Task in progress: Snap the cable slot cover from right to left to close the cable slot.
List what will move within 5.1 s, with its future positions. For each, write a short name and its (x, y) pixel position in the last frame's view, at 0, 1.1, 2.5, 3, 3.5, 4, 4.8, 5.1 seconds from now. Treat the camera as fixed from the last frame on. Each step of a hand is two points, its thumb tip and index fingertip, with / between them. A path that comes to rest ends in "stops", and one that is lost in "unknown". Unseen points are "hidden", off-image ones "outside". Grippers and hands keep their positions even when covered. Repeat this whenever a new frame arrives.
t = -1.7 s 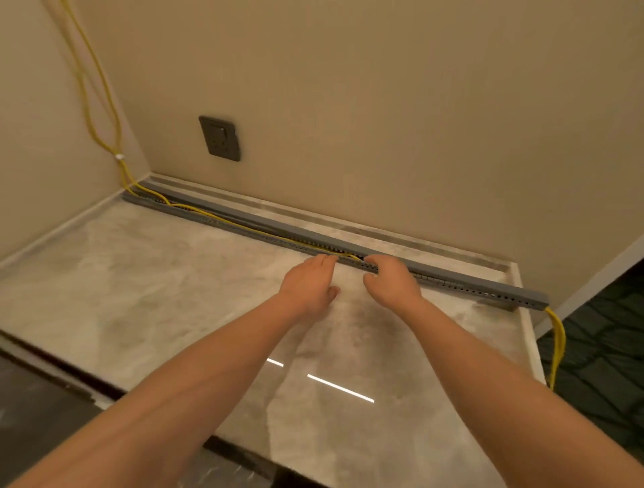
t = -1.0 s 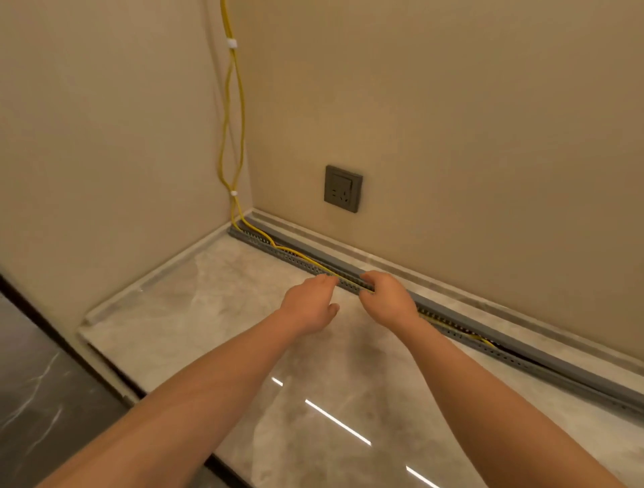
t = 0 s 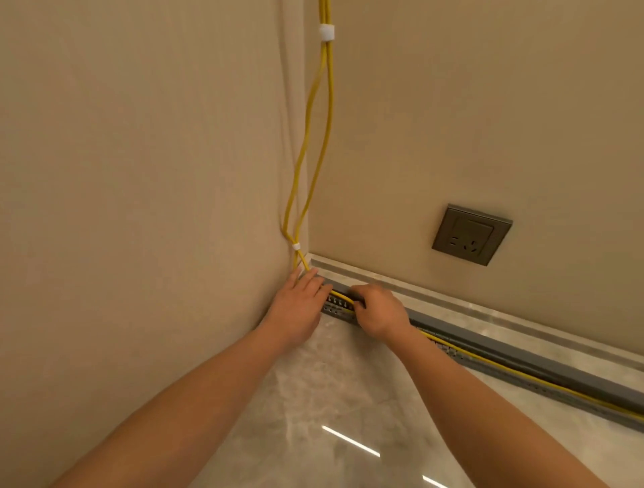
long gray cable slot cover: (493, 346) (485, 341) (515, 359) (509, 362) (500, 359) (478, 350) (498, 356) (489, 351)
gray slotted cable channel: (488, 369) (488, 369) (589, 407) (552, 393) (514, 379) (500, 373) (596, 415) (578, 405)
yellow cable bundle: (298, 252) (291, 263) (310, 256) (311, 256) (309, 268) (308, 268) (306, 268) (301, 260)
left hand: (319, 311)/(327, 283) (316, 297)/(312, 283) (329, 298)/(338, 287) (332, 296)/(340, 284) (327, 312)/(327, 300) (332, 302)/(334, 287) (328, 306)/(332, 293) (331, 302)/(336, 286)
right hand: (358, 302)/(345, 298) (356, 301)/(357, 285) (379, 312)/(384, 312) (372, 313)/(382, 311) (358, 315)/(364, 302) (351, 320)/(346, 298) (343, 310)/(352, 308) (338, 325)/(348, 317)

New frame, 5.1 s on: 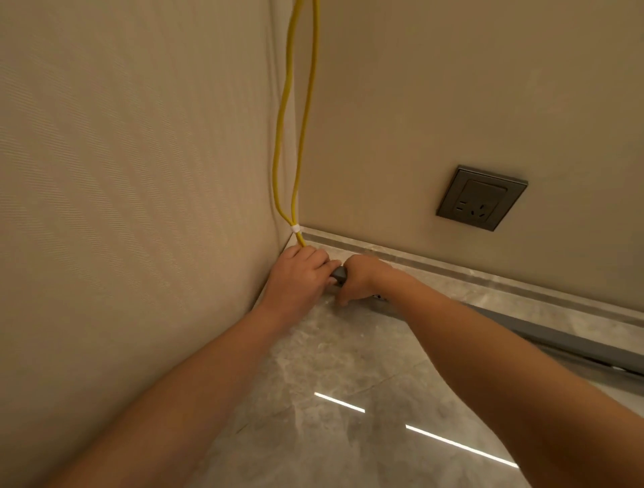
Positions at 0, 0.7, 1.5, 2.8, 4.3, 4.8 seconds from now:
long gray cable slot cover: (498, 319) (492, 330) (555, 354) outside (605, 315) (601, 313)
gray slotted cable channel: (558, 356) (533, 358) (577, 379) (637, 389) (585, 325) (582, 322)
yellow cable bundle: (299, 236) (291, 249) (308, 258) (356, 231) stops
left hand: (330, 279)/(334, 261) (317, 283)/(321, 276) (371, 306)/(373, 281) outside (586, 314)/(589, 292) (571, 315)/(587, 285)
right hand: (338, 302)/(348, 293) (326, 304)/(342, 303) (396, 312)/(396, 286) outside outside outside

